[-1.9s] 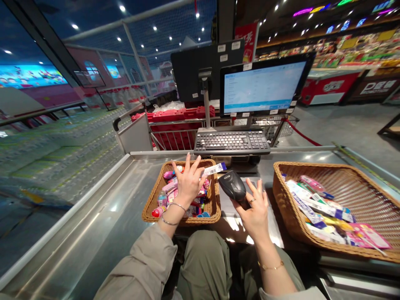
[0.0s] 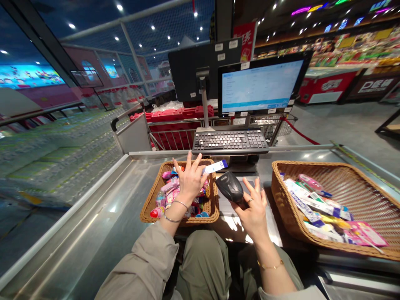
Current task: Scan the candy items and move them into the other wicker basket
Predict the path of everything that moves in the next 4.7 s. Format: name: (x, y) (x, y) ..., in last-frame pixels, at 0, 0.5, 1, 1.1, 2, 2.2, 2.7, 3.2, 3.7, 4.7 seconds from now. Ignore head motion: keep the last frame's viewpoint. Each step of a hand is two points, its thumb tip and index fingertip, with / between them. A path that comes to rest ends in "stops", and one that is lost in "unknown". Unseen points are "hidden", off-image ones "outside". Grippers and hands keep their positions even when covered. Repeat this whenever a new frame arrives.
black handheld barcode scanner: (230, 187) (230, 186) (240, 185) (243, 186) (277, 183) (284, 183) (302, 186) (331, 193) (353, 200) (258, 183)
long white and blue candy pack: (214, 167) (213, 166) (220, 166) (221, 166) (250, 163) (258, 162) (275, 163) (294, 164) (320, 204) (320, 204)
left hand: (207, 172)/(207, 169) (207, 171)/(206, 168) (213, 172)/(211, 168) (215, 171)/(213, 168) (245, 171)/(241, 167) (253, 171)/(249, 167) (272, 171)/(267, 167) (292, 172)/(287, 167) (318, 165)/(316, 153) (221, 184)/(219, 171)
right hand: (233, 200)/(234, 190) (233, 199)/(234, 190) (242, 199)/(243, 190) (244, 199)/(246, 190) (275, 196)/(281, 187) (278, 196)/(287, 188) (292, 196)/(304, 193) (312, 200)/(323, 202) (328, 201)/(351, 205) (256, 196)/(261, 190)

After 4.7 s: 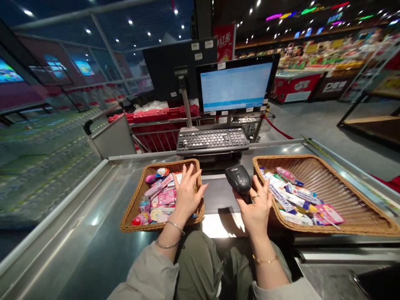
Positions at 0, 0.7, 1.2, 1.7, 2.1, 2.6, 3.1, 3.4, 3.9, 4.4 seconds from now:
black handheld barcode scanner: (239, 180) (212, 186) (207, 188) stops
long pale pink candy pack: hidden hidden hidden hidden hidden (155, 184) (165, 183) (175, 180) (183, 177) (185, 176)
left hand: (204, 184)/(202, 172) (177, 193)/(174, 180) (169, 193)/(167, 177) (161, 192)/(159, 183) (157, 193)/(156, 187) (158, 192)/(158, 187) (166, 187)/(167, 181) (173, 184)/(177, 176) (180, 179)/(184, 174) unknown
right hand: (237, 192)/(241, 186) (212, 198)/(215, 191) (207, 198)/(210, 190) (204, 199)/(206, 192) (204, 199)/(206, 192) (204, 199)/(207, 191) (205, 199)/(208, 192) (206, 199)/(209, 191) (207, 199)/(209, 191) (209, 200)/(209, 191)

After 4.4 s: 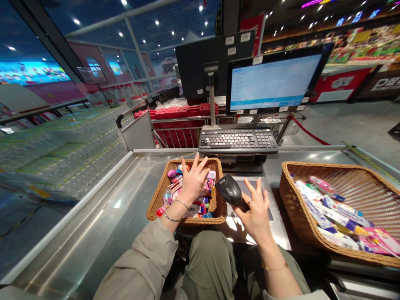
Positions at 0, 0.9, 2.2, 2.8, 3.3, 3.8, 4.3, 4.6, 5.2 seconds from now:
black handheld barcode scanner: (229, 190) (234, 190) (235, 190) (236, 191) (237, 190) (246, 188) (261, 187) (273, 186) (305, 188)
long pale pink candy pack: (208, 174) (211, 173) (212, 172) (212, 172) (213, 172) (218, 172) (228, 172) (235, 172) (252, 172)
right hand: (234, 201)/(234, 193) (240, 202)/(239, 193) (242, 202)/(241, 194) (241, 202)/(240, 193) (242, 202)/(242, 193) (251, 201)/(251, 191) (265, 201)/(267, 190) (275, 200)/(279, 190) (296, 199)/(308, 194)

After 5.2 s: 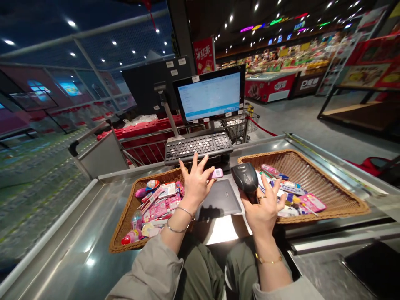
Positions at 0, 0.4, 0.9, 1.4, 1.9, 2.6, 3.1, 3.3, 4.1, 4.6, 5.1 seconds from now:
black handheld barcode scanner: (246, 179) (260, 177) (281, 179) (299, 182) (267, 175) (215, 171) (195, 179) (193, 181) (190, 185) stops
long pale pink candy pack: (216, 173) (228, 171) (250, 169) (264, 179) stops
left hand: (215, 178)/(215, 169) (227, 173)/(229, 165) (246, 170)/(253, 162) (256, 164)/(270, 150) (218, 173)/(219, 159) (171, 190)/(169, 180) (167, 197)/(163, 184) (162, 199)/(159, 186) (158, 202)/(154, 197) (166, 197)/(163, 191) (163, 203)/(161, 194)
right hand: (240, 190)/(249, 183) (250, 188)/(260, 186) (266, 186)/(282, 184) (280, 186)/(296, 187) (256, 184)/(267, 181) (214, 182)/(218, 176) (195, 188)/(200, 184) (193, 190)/(197, 186) (190, 195)/(194, 190) stops

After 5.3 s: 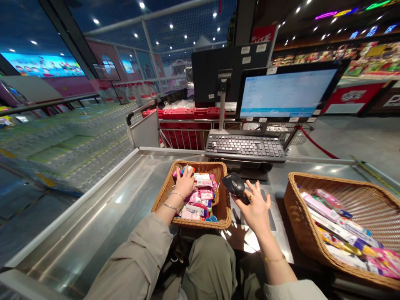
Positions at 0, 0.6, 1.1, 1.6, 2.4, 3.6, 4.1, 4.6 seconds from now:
black handheld barcode scanner: (235, 185) (233, 186) (228, 186) (241, 185) (260, 187) (256, 191) stops
red and yellow candy stick pack: hidden (200, 180) (204, 181) (216, 179) (235, 173) stops
left hand: (196, 188)/(194, 181) (196, 190)/(194, 182) (199, 187)/(196, 181) (215, 185)/(210, 177) (231, 179)/(228, 170) stops
right hand: (235, 195)/(237, 191) (235, 196)/(236, 191) (228, 196)/(231, 191) (241, 196)/(244, 191) (261, 202)/(263, 193) (260, 205)/(262, 196) stops

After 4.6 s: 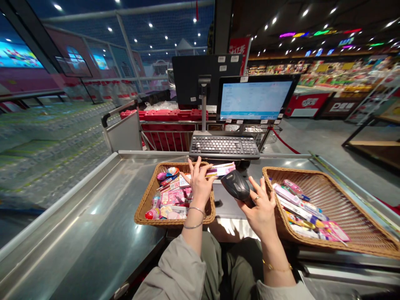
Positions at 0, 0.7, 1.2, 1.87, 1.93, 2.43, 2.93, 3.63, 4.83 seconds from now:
black handheld barcode scanner: (236, 186) (237, 187) (242, 184) (290, 184) (297, 186) (332, 196) (303, 188) (267, 180) (213, 182)
red and yellow candy stick pack: (219, 170) (218, 169) (222, 167) (253, 168) (258, 168) (280, 175) (296, 190) hidden hidden
left hand: (213, 175)/(212, 167) (212, 174)/(210, 166) (217, 173)/(214, 165) (249, 176)/(244, 166) (252, 176)/(248, 166) (272, 179)/(272, 169) (289, 186)/(288, 169) (227, 185)/(223, 170) (195, 186)/(179, 179)
right hand: (241, 198)/(241, 189) (240, 199)/(240, 191) (244, 197)/(245, 189) (279, 194)/(294, 185) (284, 195)/(301, 186) (315, 201)/(341, 204) unknown

